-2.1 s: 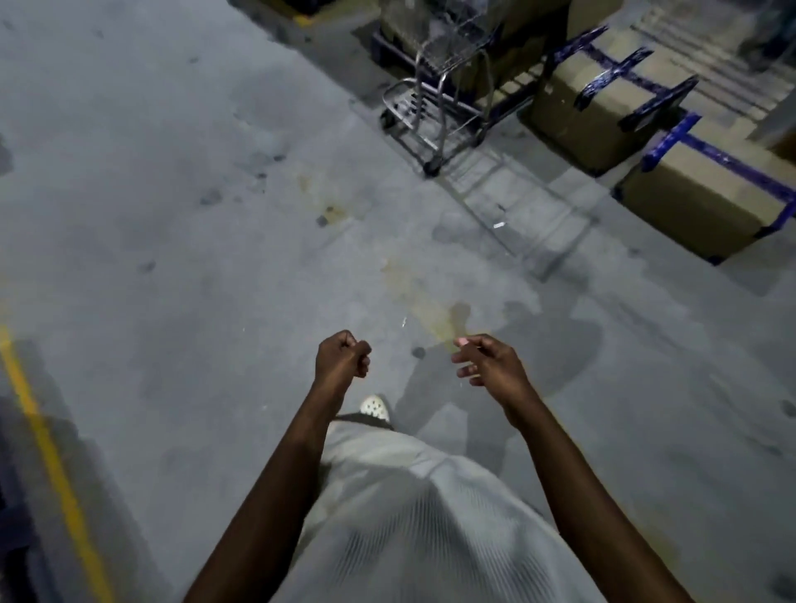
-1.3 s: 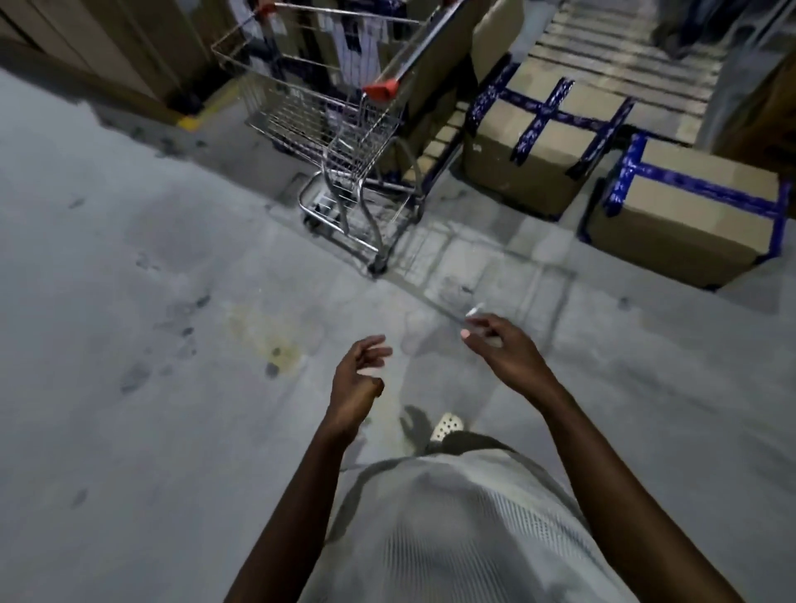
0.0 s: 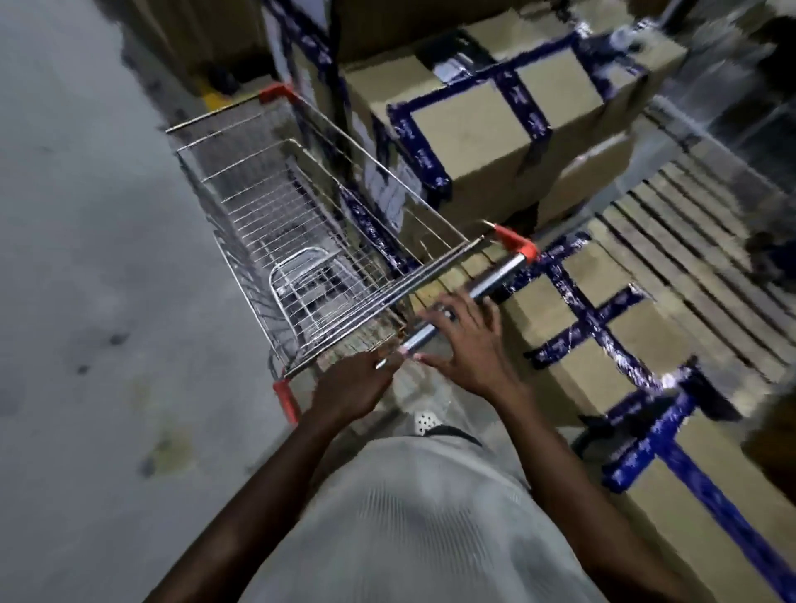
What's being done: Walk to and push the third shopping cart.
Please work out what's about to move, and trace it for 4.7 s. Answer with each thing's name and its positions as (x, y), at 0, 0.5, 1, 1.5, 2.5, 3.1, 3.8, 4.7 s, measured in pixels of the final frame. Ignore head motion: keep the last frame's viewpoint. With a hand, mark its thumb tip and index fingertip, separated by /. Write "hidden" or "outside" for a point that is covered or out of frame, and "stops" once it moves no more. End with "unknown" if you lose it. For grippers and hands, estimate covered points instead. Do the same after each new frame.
wire shopping cart with one red front corner: (317, 236) (335, 236) (310, 257) (194, 341) outside outside hidden hidden
left hand: (402, 348)/(388, 376) (401, 345)/(366, 381) (352, 368)/(317, 422) (260, 448)/(246, 511) outside outside outside unknown
right hand: (411, 354)/(420, 316) (411, 351)/(438, 323) (362, 370)/(401, 337) (280, 449)/(319, 387) outside outside outside unknown

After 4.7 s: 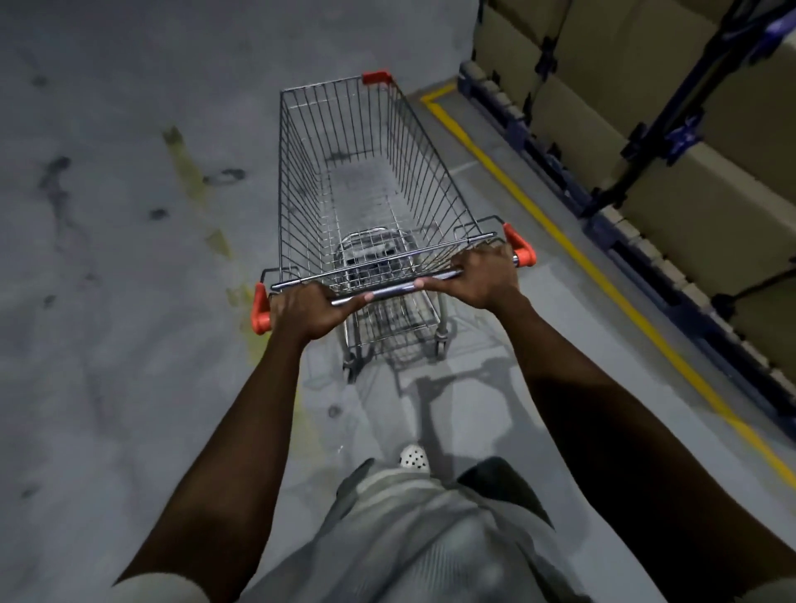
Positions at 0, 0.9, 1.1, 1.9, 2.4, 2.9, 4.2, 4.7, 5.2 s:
wire shopping cart with one red front corner: (367, 205) (378, 39) (358, 11) outside outside outside outside outside outside
left hand: (370, 301)/(324, 323) (393, 111)/(361, 149) (375, 75)/(346, 114) outside/(281, 10) outside outside outside outside outside
right hand: (417, 288)/(461, 288) (423, 100)/(454, 108) (402, 68)/(432, 75) outside outside outside outside outside outside

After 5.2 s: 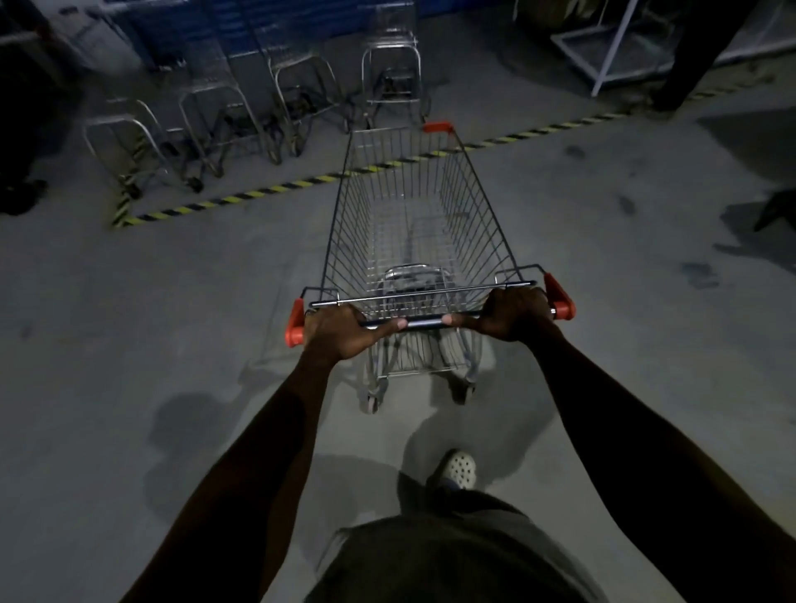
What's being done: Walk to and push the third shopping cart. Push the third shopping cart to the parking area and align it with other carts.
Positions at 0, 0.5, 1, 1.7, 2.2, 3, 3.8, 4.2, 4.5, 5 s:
wire shopping cart with one red front corner: (410, 236) (430, 178) (450, 127) (464, 75) (471, 44) (482, 8) (472, 2) (479, 15) (479, 15) hidden
left hand: (403, 329)/(363, 341) (431, 189)/(397, 209) (457, 86)/(428, 110) (497, 12)/(468, 36) outside/(478, 2) outside outside outside outside (382, 8)/(369, 18)
right hand: (444, 327)/(486, 311) (462, 187)/(497, 196) (481, 89)/(513, 111) (521, 2)/(541, 22) outside outside outside outside outside (389, 10)/(374, 9)

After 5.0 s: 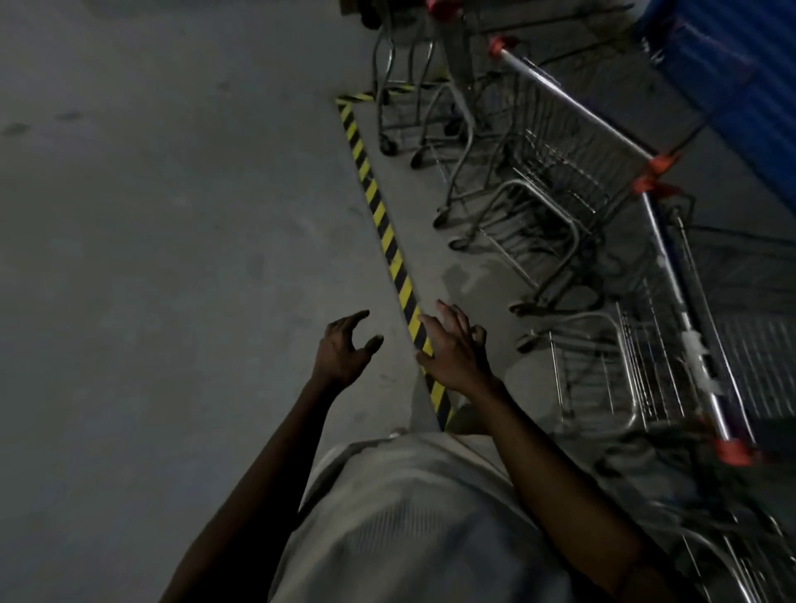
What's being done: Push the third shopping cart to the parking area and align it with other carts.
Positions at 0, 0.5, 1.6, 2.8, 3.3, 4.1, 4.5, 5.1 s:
wire shopping cart with two red front corners and white handle label: (429, 62) (429, 62) (429, 62) outside outside outside outside outside
left hand: (382, 339)/(367, 314) (327, 233)/(325, 235) outside outside outside outside outside outside
right hand: (420, 355)/(425, 319) (358, 214)/(366, 200) outside outside outside outside outside outside

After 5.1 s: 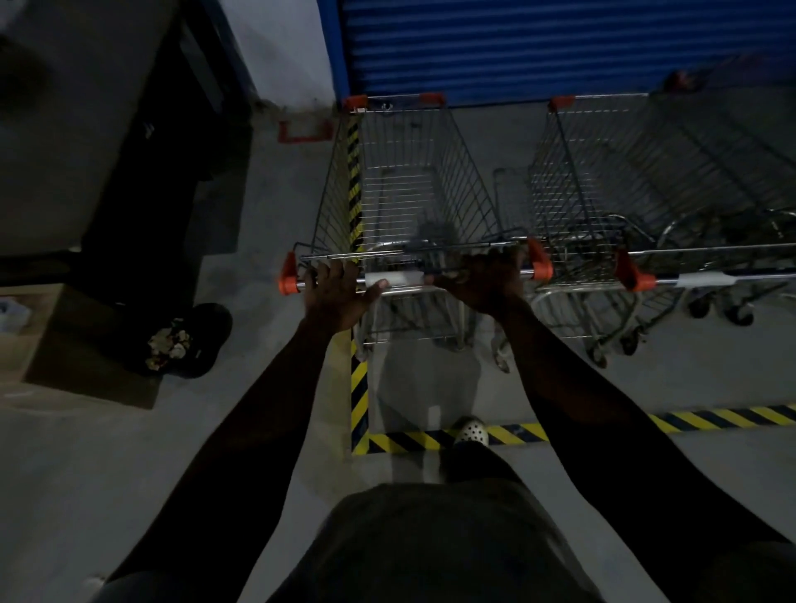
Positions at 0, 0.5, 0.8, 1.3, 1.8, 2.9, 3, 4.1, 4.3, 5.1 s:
wire shopping cart with two red front corners and white handle label: (404, 201) (398, 140) (386, 87) (388, 73) (425, 112) (430, 221) (430, 227) (431, 275) (435, 287) (446, 330)
left hand: (379, 283)/(342, 284) (365, 214)/(334, 218) (354, 161)/(319, 169) (351, 141)/(318, 146) (397, 175)/(368, 185) (414, 258)/(374, 243) (414, 265)/(374, 249) unknown
right hand: (428, 283)/(459, 269) (412, 206)/(441, 209) (394, 144)/(426, 164) (394, 125)/(422, 147) (439, 171)/(463, 165) (469, 253)/(498, 233) (466, 260)/(497, 233) (478, 324)/(505, 313) (479, 348)/(503, 335) (493, 411)/(519, 400)

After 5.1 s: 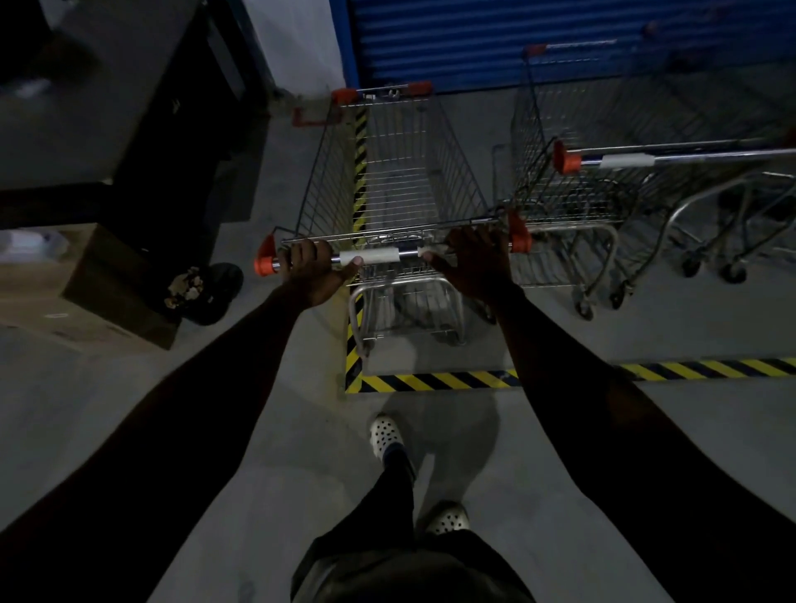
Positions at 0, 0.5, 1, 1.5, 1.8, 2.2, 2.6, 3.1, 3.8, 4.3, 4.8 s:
wire shopping cart with two red front corners and white handle label: (391, 190) (391, 201) (388, 209) (385, 207) (375, 202) (359, 192) (359, 187) (362, 184) (371, 187) (372, 187) (372, 177)
left hand: (353, 254)/(317, 256) (351, 275)/(313, 275) (346, 284)/(314, 289) (349, 288)/(318, 291) (348, 292)/(318, 289) (349, 287)/(324, 287) (350, 289)/(326, 288) (324, 285)/(310, 290) (311, 283)/(299, 294) (312, 287)/(301, 294) (314, 267)/(303, 273)
right hand: (428, 255)/(453, 252) (431, 275)/(457, 269) (432, 288)/(457, 276) (433, 287)/(459, 277) (425, 284)/(456, 289) (425, 274)/(454, 281) (428, 277)/(457, 284) (432, 280)/(460, 280) (445, 280)/(473, 275) (447, 280)/(476, 273) (440, 263)/(475, 263)

